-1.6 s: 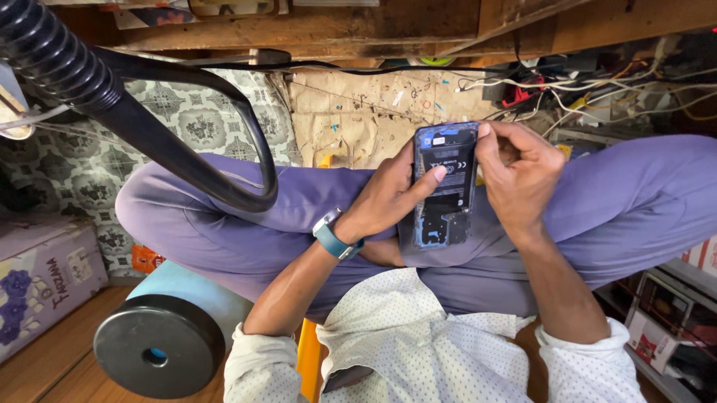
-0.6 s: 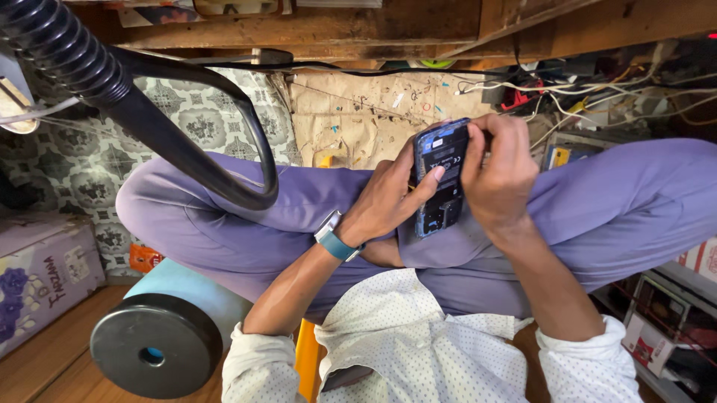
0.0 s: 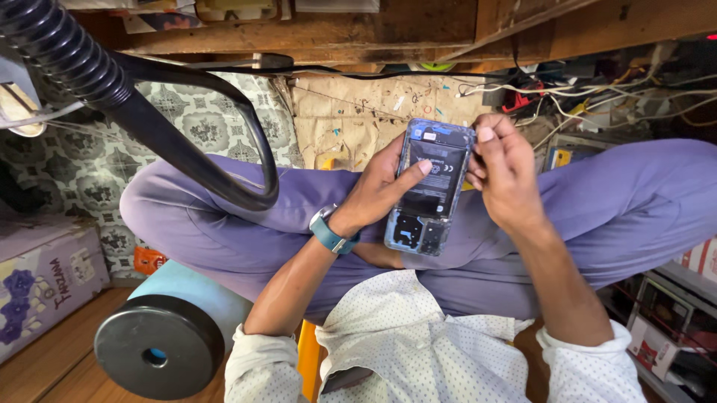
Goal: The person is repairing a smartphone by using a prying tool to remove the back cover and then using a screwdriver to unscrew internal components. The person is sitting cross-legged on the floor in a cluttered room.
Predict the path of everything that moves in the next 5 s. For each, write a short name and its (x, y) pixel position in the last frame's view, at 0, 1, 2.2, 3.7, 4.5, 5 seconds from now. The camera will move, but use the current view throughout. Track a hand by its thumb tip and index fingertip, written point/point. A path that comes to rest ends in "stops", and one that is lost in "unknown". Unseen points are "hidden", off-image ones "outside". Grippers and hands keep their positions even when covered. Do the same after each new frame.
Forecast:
blue smartphone with exposed battery: (429, 187) (428, 185) (402, 167) (412, 178) (417, 179) (413, 175)
teal precision screwdriver: hidden hidden hidden (522, 111) (473, 131) (508, 146)
left hand: (429, 164)/(436, 135) (430, 169)/(426, 136) (360, 113)/(434, 96) (374, 120)/(445, 117) (380, 126)/(436, 125) (379, 121)/(444, 127)
right hand: (482, 132)/(476, 137) (472, 132)/(470, 125) (694, 41)/outside (495, 109)/(589, 105) (451, 127)/(504, 144) (498, 139)/(573, 159)

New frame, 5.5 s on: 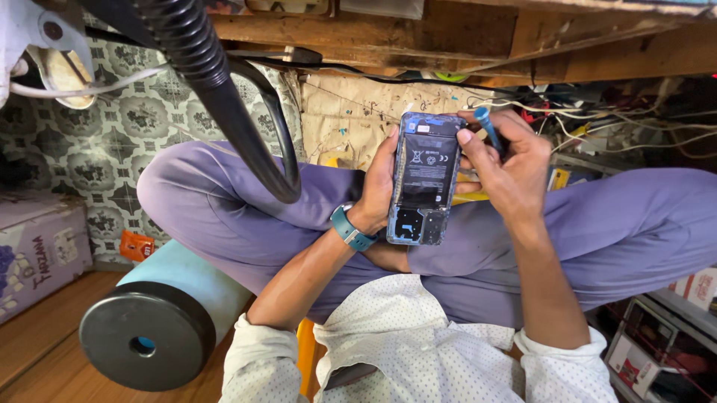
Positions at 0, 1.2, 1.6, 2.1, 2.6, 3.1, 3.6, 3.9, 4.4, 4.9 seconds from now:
blue smartphone with exposed battery: (426, 179) (426, 179) (423, 178) (431, 153) (437, 153) (408, 157) (400, 159) (415, 147) (409, 160) (401, 120)
left hand: (397, 124)/(460, 126) (397, 123)/(451, 114) (393, 120)/(457, 102) (460, 178)/(434, 96) (455, 182)/(435, 85) (440, 192)/(449, 102) (425, 188)/(449, 112) (449, 177)/(450, 120) (438, 197)/(446, 124) (403, 140)/(347, 74)

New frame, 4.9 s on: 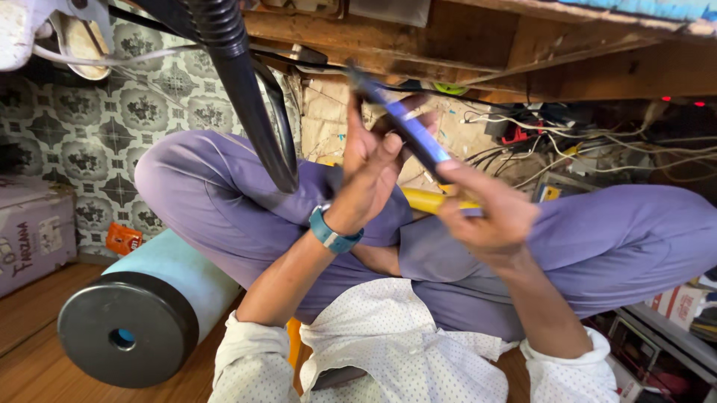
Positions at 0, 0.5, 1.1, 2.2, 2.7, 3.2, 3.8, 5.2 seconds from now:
blue smartphone with exposed battery: (400, 123) (386, 124) (396, 123) (383, 110) (404, 121) (394, 125) (388, 126) (389, 124)
left hand: (400, 142)/(350, 77) (398, 122)/(372, 87) (414, 123)/(361, 73) (410, 99)/(346, 31) (427, 109)/(405, 64) (365, 88)/(421, 98) (359, 91)/(421, 109) (368, 88)/(405, 96)
right hand: (452, 187)/(456, 163) (426, 185)/(457, 149) (432, 186)/(462, 173) (392, 156)/(418, 98) (415, 177)/(425, 133) (415, 189)/(416, 160) (419, 173)/(418, 161) (423, 180)/(446, 165)

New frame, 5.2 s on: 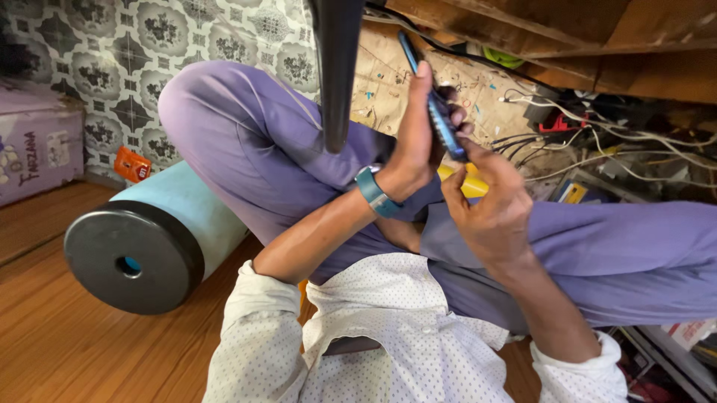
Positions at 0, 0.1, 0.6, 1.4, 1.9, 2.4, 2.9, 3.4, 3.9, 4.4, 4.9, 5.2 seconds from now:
blue smartphone with exposed battery: (434, 98) (437, 91) (477, 138) (483, 184) (472, 173) (466, 182) (464, 181) (461, 184) stops
teal precision screwdriver: hidden hidden hidden hidden hidden hidden (543, 191) (531, 184) (530, 183) (527, 181) (506, 176) (535, 180)
left hand: (419, 54)/(455, 68) (402, 65)/(465, 51) (353, 85)/(461, 90) (478, 127)/(502, 112) (474, 118)/(510, 107) (450, 105)/(515, 121) (451, 103)/(509, 119) (444, 109)/(503, 125) (443, 110)/(500, 123) (442, 113)/(486, 136) (437, 113)/(480, 136) (439, 117)/(487, 134)
right hand: (459, 166)/(491, 155) (490, 155)/(518, 135) (540, 158)/(549, 129) (540, 123)/(516, 118) (529, 123)/(513, 121) outside (528, 171)/(538, 171) (520, 160)/(523, 154) (516, 162)/(522, 158) (516, 159)/(517, 157) (496, 157)/(501, 153) (516, 163)/(527, 155)

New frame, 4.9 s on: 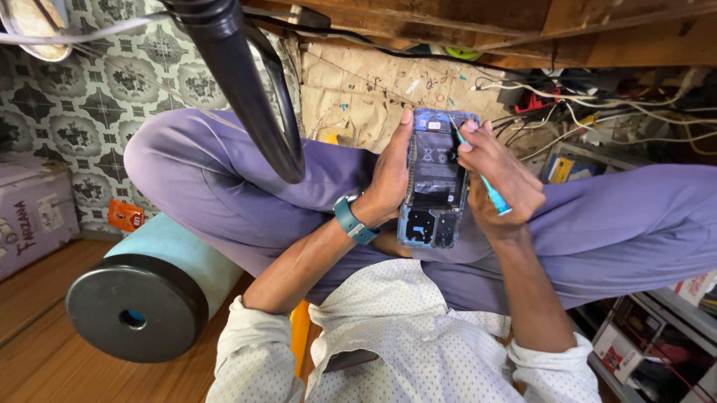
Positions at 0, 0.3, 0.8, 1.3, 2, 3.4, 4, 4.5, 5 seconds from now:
teal precision screwdriver: (479, 166) (508, 165) (476, 163) (504, 165) (499, 173) (506, 173) (490, 183) (501, 179) (498, 178)
right hand: (466, 148)/(470, 144) (487, 151)/(496, 141) (467, 146)/(463, 140) (484, 150)/(489, 140) (482, 150)/(487, 147) (486, 150)/(499, 143) (466, 154)/(481, 148) (478, 158)/(489, 151) (482, 154)/(495, 149)

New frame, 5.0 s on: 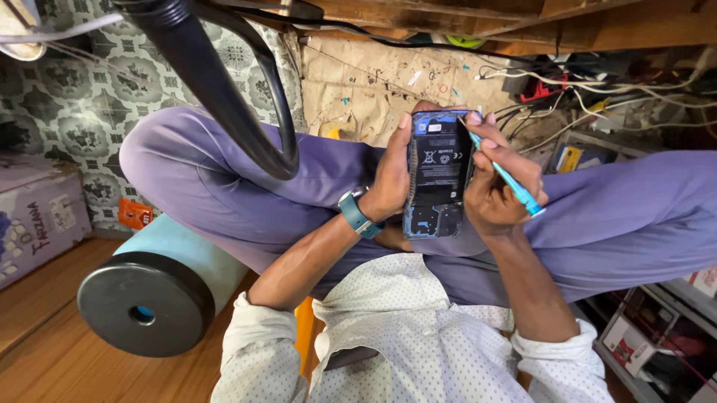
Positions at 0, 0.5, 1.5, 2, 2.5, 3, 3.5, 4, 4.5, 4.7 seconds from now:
blue smartphone with exposed battery: (438, 174) (435, 157) (430, 158) stops
teal precision screwdriver: (500, 167) (450, 169) (443, 159) (439, 162) (448, 163) (449, 158) (444, 156) (443, 159) (442, 157) (435, 162)
left hand: (404, 111)/(446, 125) (386, 120)/(459, 96) (385, 101)/(449, 95) (380, 102)/(444, 95) (382, 104)/(446, 92) (384, 101)/(448, 95) (386, 101)/(448, 94) (381, 103)/(443, 95) stops
right hand: (483, 142)/(496, 137) (438, 154)/(444, 145) (436, 146)/(435, 133) (427, 150)/(427, 138) (434, 147)/(434, 138) (438, 145)/(440, 134) (436, 145)/(437, 133) (432, 147)/(430, 134) (435, 143)/(434, 130) (423, 152)/(421, 142)

